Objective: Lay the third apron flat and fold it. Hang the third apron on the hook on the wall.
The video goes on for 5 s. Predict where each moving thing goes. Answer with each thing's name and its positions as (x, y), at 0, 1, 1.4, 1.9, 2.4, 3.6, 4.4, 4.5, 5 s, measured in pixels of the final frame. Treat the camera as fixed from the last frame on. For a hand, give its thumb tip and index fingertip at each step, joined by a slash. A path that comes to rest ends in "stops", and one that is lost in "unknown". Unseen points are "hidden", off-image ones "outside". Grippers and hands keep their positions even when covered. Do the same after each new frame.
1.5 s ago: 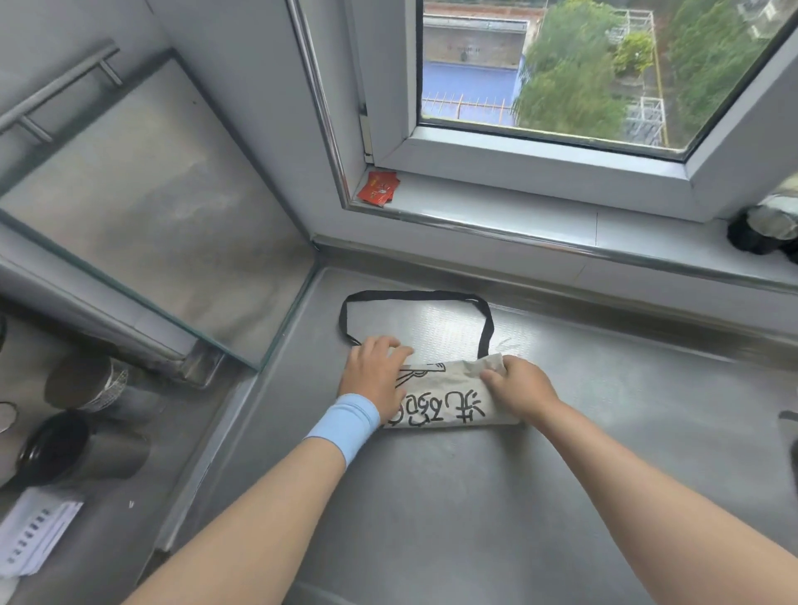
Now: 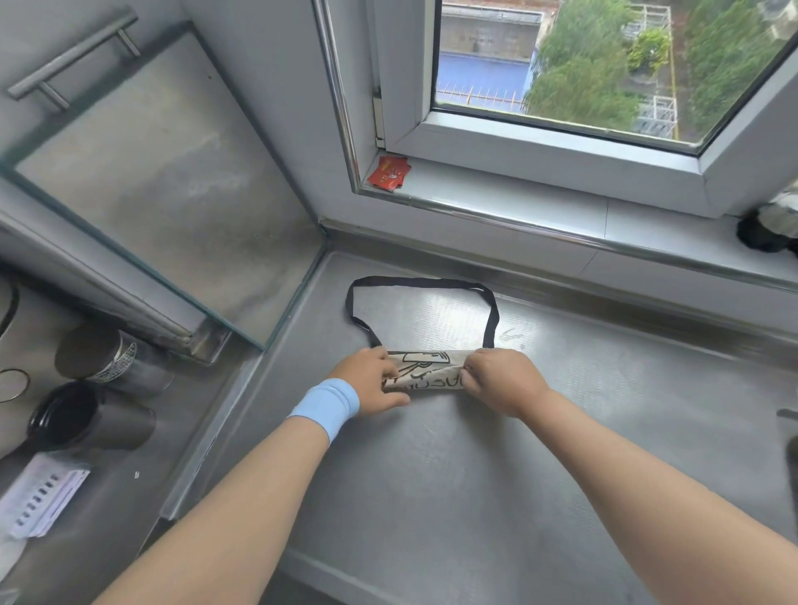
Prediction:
beige printed apron with black strap: (430, 371) (433, 364) (433, 359) (430, 355) (437, 353) (444, 332) (241, 291) (199, 276) (244, 215)
left hand: (408, 395)/(396, 377) (409, 368)/(408, 353) (402, 360)/(401, 354) (402, 352)/(402, 341) (428, 369)/(439, 337) (447, 361)/(459, 358) (267, 347)/(315, 250) (222, 309)/(272, 293) (268, 286)/(314, 160)
right hand: (461, 369)/(477, 377) (462, 363)/(462, 360) (458, 352)/(468, 356) (458, 352)/(475, 337) (450, 365)/(451, 347) (498, 358)/(465, 284) (250, 230)/(219, 207) (215, 222)/(184, 197) (280, 213)/(214, 175)

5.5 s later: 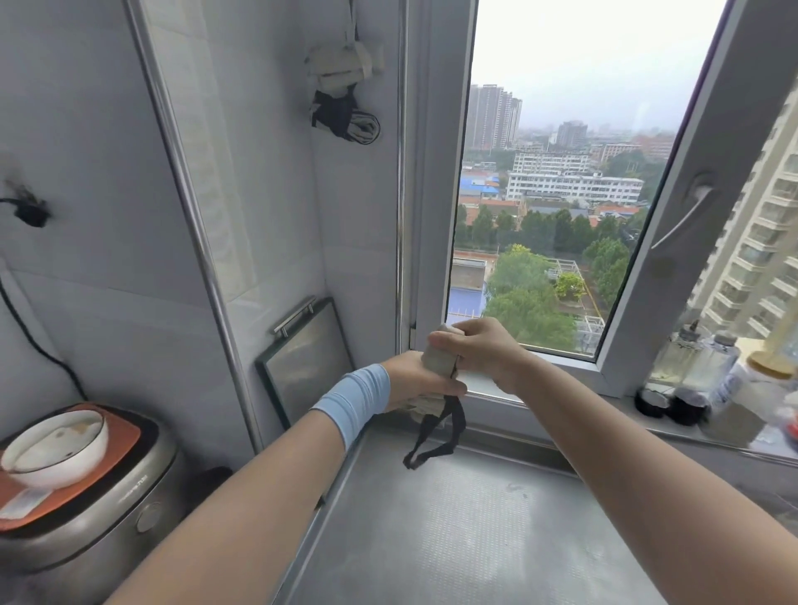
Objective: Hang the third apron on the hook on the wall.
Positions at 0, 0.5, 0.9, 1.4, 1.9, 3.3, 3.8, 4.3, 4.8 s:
beige printed apron with black strap: (436, 378) (401, 337) (376, 335) (417, 397) (395, 378) (435, 403) (427, 396) (424, 392) (438, 380)
left hand: (465, 392)/(453, 385) (435, 325)/(422, 338) (401, 327)/(389, 346) (414, 417)/(413, 411) (416, 383)/(401, 380) (421, 422)/(439, 394) (406, 400)/(413, 377) (425, 364)/(432, 376) (437, 354)/(439, 364)
right hand: (430, 339)/(439, 351) (450, 373)/(443, 359) (443, 359)/(426, 361) (437, 349)/(436, 368) (419, 336)/(411, 348) (446, 384)/(458, 384) (415, 359)/(428, 373) (440, 358)/(433, 362) (461, 352)/(445, 348)

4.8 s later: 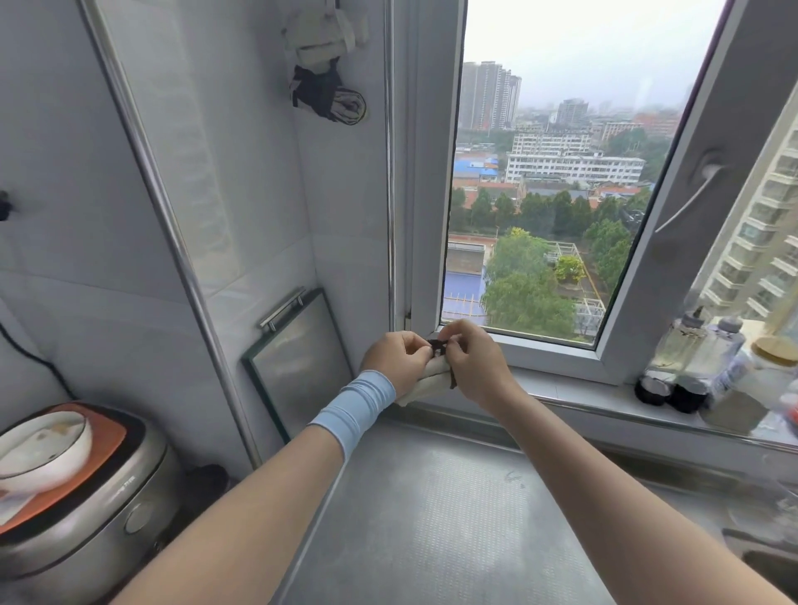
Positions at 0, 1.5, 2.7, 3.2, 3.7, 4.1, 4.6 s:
beige printed apron with black strap: (430, 375) (398, 352) (422, 272) (354, 109) outside (330, 9) (330, 14)
left hand: (428, 349)/(431, 358) (401, 353)/(386, 337) (411, 221)/(414, 245) (340, 58)/(337, 52) outside outside outside
right hand: (454, 346)/(438, 342) (395, 307)/(398, 318) (406, 206)/(407, 218) (367, 46)/(358, 54) outside outside outside/(345, 16)

